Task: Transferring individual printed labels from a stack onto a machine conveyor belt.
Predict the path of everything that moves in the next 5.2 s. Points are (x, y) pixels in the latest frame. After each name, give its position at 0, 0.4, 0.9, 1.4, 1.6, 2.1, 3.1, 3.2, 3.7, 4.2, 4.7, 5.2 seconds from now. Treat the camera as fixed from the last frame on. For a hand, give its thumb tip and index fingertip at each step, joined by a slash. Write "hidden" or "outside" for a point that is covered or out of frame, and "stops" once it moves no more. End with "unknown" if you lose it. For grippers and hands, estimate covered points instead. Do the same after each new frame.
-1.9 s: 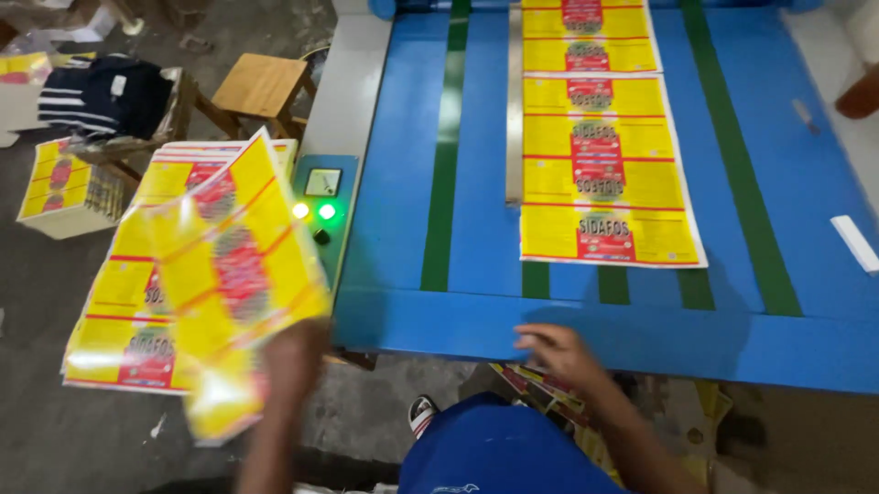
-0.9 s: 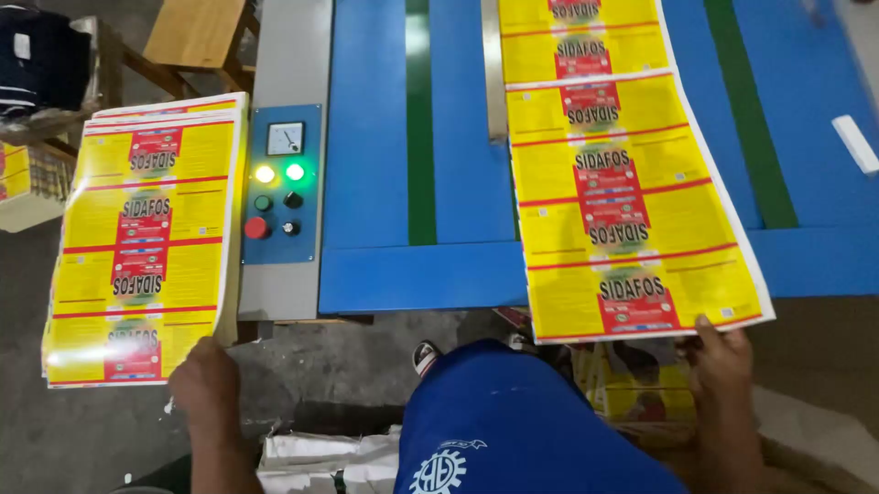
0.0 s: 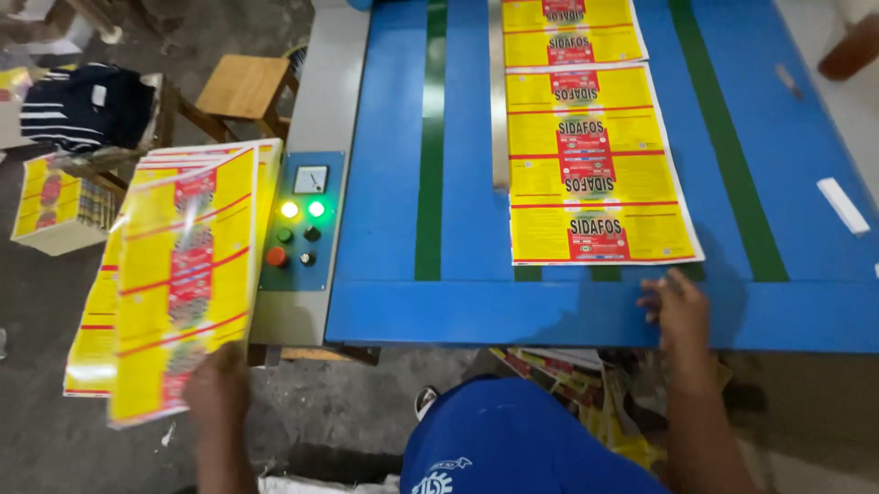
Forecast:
yellow SIDAFOS label sheet: (190, 281) (359, 293) (542, 228) (604, 232) (592, 214) (555, 76) (555, 76) (555, 76) (555, 76) hidden hidden hidden
yellow SIDAFOS label sheet: hidden (170, 286) (170, 286) (165, 261) (176, 266) (169, 272) (557, 241) (581, 244) (602, 228) (585, 158) (553, 106) (560, 87)
yellow SIDAFOS label sheet: hidden hidden hidden hidden hidden hidden (162, 282) (158, 278) (181, 261) (191, 270) (233, 275) (277, 275)
left hand: (243, 353)/(239, 351) (475, 296)/(472, 298) (269, 353)/(233, 349) (216, 384)/(210, 395) (226, 381)/(213, 389) (230, 354)/(233, 348) (235, 371)/(182, 384) (221, 382)/(194, 390) (213, 348)/(207, 363) (236, 337)/(230, 348) (335, 306)/(333, 313) (373, 309)/(370, 313)
right hand: (656, 282)/(659, 269) (481, 355)/(478, 323) (646, 324)/(643, 316) (708, 369)/(706, 359) (682, 344)/(683, 331) (656, 281)/(655, 271) (657, 340)/(655, 332) (680, 355)/(679, 344) (688, 347)/(686, 336) (654, 242)/(650, 235) (573, 207)/(600, 181) (537, 231)/(547, 208)

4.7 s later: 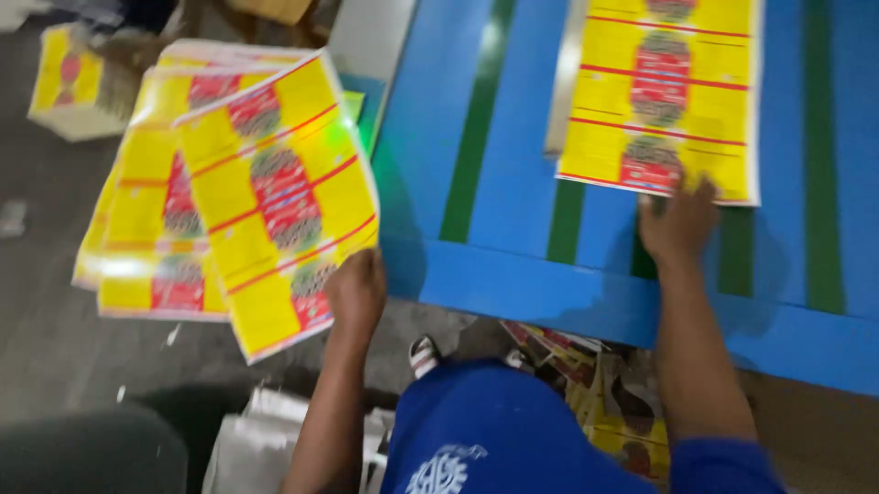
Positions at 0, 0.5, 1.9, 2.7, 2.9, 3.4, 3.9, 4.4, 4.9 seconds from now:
yellow SIDAFOS label sheet: (662, 82) (682, 62) hidden hidden hidden hidden hidden hidden hidden
yellow SIDAFOS label sheet: (282, 203) (326, 214) (687, 89) (709, 73) (709, 73) hidden hidden hidden hidden
yellow SIDAFOS label sheet: (168, 199) (168, 199) (234, 177) (567, 186) (651, 209) (689, 177) (698, 117) stops
yellow SIDAFOS label sheet: hidden hidden hidden (235, 159) (235, 159) (228, 169) (244, 192) (456, 209) (677, 235)
left hand: (376, 256)/(372, 262) (415, 269)/(411, 272) (246, 269)/(243, 282) (403, 240)/(396, 224) (299, 266)/(267, 259) (261, 262)/(247, 273) (292, 269)/(294, 265) (524, 282)/(512, 259) (270, 290)/(259, 290)
right hand: (648, 203)/(688, 181) (604, 223)/(623, 200) (717, 207)/(714, 204) (650, 307)/(642, 309) (724, 360)/(724, 350) (713, 317)/(712, 307) (695, 281)/(699, 268) (570, 291)/(566, 293) (744, 383)/(746, 373)

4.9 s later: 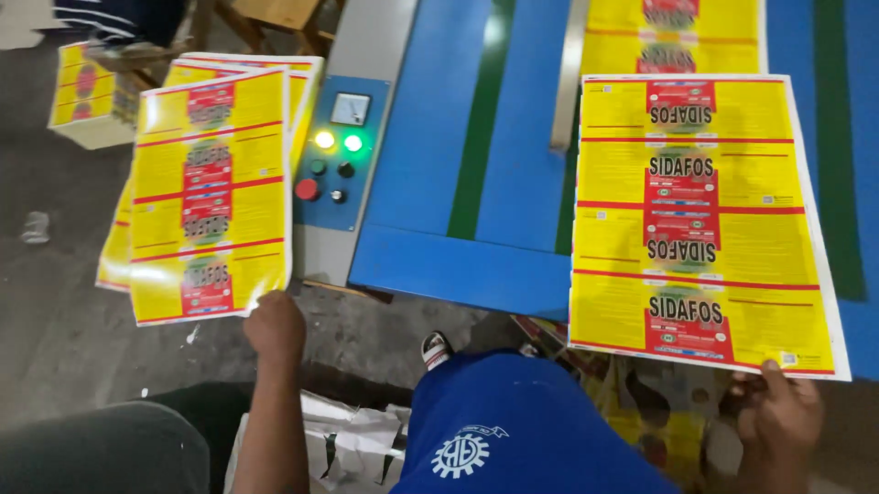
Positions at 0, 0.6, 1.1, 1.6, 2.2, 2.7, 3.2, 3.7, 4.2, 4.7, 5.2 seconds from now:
yellow SIDAFOS label sheet: (687, 217) (686, 140) (682, 75) (682, 75) hidden hidden hidden hidden hidden hidden hidden
yellow SIDAFOS label sheet: (210, 195) (228, 198) (340, 201) (534, 194) (696, 213) (681, 129) (696, 74) (696, 74) (696, 74) hidden hidden
yellow SIDAFOS label sheet: hidden hidden (234, 213) (234, 213) (246, 190) (246, 191) (444, 211) (604, 196) (690, 228) (690, 156) (671, 88)
yellow SIDAFOS label sheet: hidden hidden hidden hidden hidden hidden (218, 172) (218, 172) (210, 168) (241, 165) (388, 201)
left hand: (281, 301)/(270, 301) (273, 262)/(262, 274) (455, 255)/(454, 254) (429, 254)/(408, 231) (347, 291)/(315, 258) (311, 267)/(304, 271) (548, 269)/(546, 256) (311, 256)/(282, 242) (245, 286)/(243, 288) (276, 255)/(275, 267) (489, 261)/(482, 266)
right hand: (764, 361)/(765, 351) (740, 258)/(734, 251) (573, 287)/(571, 267) (633, 293)/(628, 293) (748, 361)/(745, 352) (731, 243)/(726, 236) (539, 296)/(542, 273) (695, 323)/(694, 316) (762, 381)/(769, 367) (737, 272)/(733, 267) (573, 295)/(574, 274)

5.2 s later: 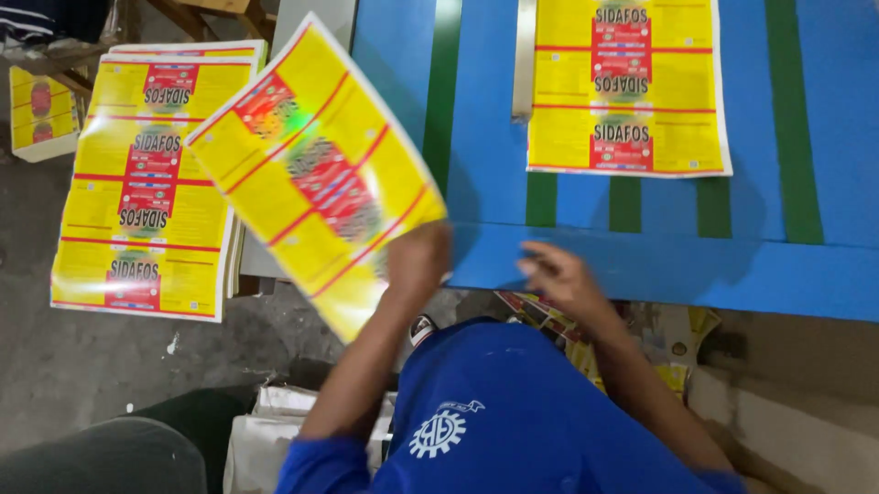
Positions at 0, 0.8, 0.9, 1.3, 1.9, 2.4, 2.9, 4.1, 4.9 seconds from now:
yellow SIDAFOS label sheet: (323, 185) (613, 172) (629, 180) (632, 150) (584, 55) (584, 55) (584, 55) hidden hidden
yellow SIDAFOS label sheet: (148, 185) (148, 185) (139, 170) (177, 171) (278, 189) (467, 158) (630, 165) (630, 44) hidden
yellow SIDAFOS label sheet: hidden hidden hidden hidden (130, 177) (130, 177) (130, 177) (218, 172) (573, 139)
left hand: (443, 238)/(437, 244) (223, 289)/(189, 288) (213, 297)/(202, 302) (208, 273)/(201, 288) (393, 252)/(391, 255) (403, 226)/(394, 213) (226, 286)/(207, 287) (315, 256)/(315, 256) (267, 252)/(226, 253)
right hand: (531, 264)/(531, 243) (721, 312)/(720, 306) (732, 323)/(731, 319) (704, 291)/(703, 282) (597, 248)/(597, 231) (592, 259)/(586, 252) (738, 235)/(734, 225) (653, 211)/(656, 195) (670, 260)/(669, 256)

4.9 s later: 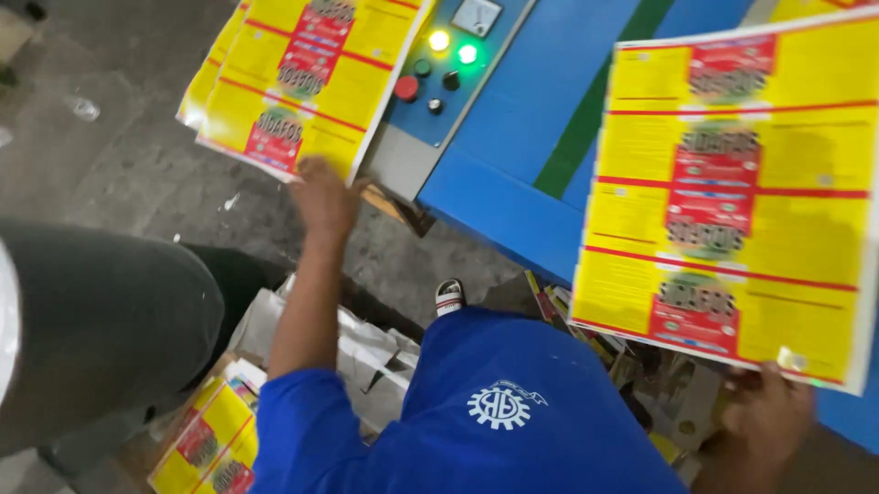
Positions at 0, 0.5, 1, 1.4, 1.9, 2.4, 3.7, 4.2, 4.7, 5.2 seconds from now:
yellow SIDAFOS label sheet: (721, 192) (794, 260) (813, 161) (850, 124) (850, 124) hidden hidden hidden hidden hidden
yellow SIDAFOS label sheet: (313, 55) (325, 64) (333, 69) (434, 110) (618, 181) (828, 275) outside stops
yellow SIDAFOS label sheet: hidden hidden hidden (363, 85) (363, 85) (329, 68) (489, 146) (746, 227) (857, 250) (878, 180)
yellow SIDAFOS label sheet: hidden hidden hidden hidden hidden hidden (347, 118) (347, 118) (374, 75) (405, 80)
left hand: (365, 179)/(331, 165) (306, 176)/(289, 184) (323, 168)/(312, 177) (464, 210)/(464, 211) (535, 226)/(532, 215) (327, 199)/(311, 206) (569, 221)/(567, 216) (450, 225)/(404, 175) (393, 201)/(386, 203) (381, 198)/(371, 210)
right hand: (761, 357)/(762, 352) (791, 431)/(794, 424) (825, 300)/(822, 290) (669, 294)/(672, 277) (656, 310)/(645, 310) (823, 442)/(822, 434) (574, 285)/(579, 258) (741, 384)/(718, 395) (798, 397)/(796, 392) (811, 317)/(807, 307)

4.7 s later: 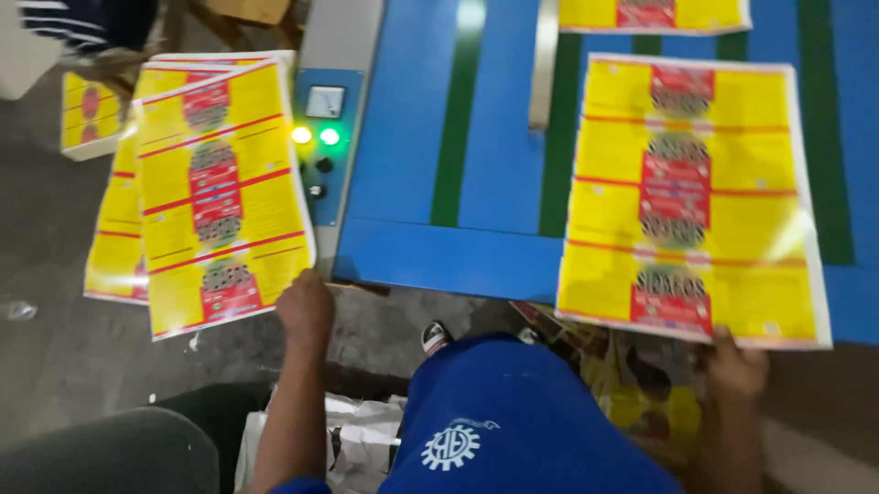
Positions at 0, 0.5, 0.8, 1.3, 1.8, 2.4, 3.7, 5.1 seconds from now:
yellow SIDAFOS label sheet: (683, 195) (669, 136) (662, 85) (636, 48) (636, 48) (636, 48) hidden hidden
yellow SIDAFOS label sheet: (220, 195) (245, 192) (244, 202) (301, 278) (535, 211) (656, 201) (631, 14) hidden
yellow SIDAFOS label sheet: hidden hidden hidden (151, 234) (151, 234) (201, 201) (369, 239) (598, 151)
left hand: (313, 281)/(308, 284) (296, 284)/(291, 298) (296, 287)/(291, 298) (439, 262)/(435, 264) (319, 277)/(311, 272) (240, 315)/(238, 319) (519, 251)/(505, 243) (169, 278)/(183, 272)
right hand: (722, 326)/(721, 322) (701, 254)/(696, 245) (688, 173)/(681, 170) (524, 285)/(520, 260) (648, 297)/(641, 293) (712, 314)/(712, 301) (504, 284)/(501, 284) (685, 252)/(683, 242)

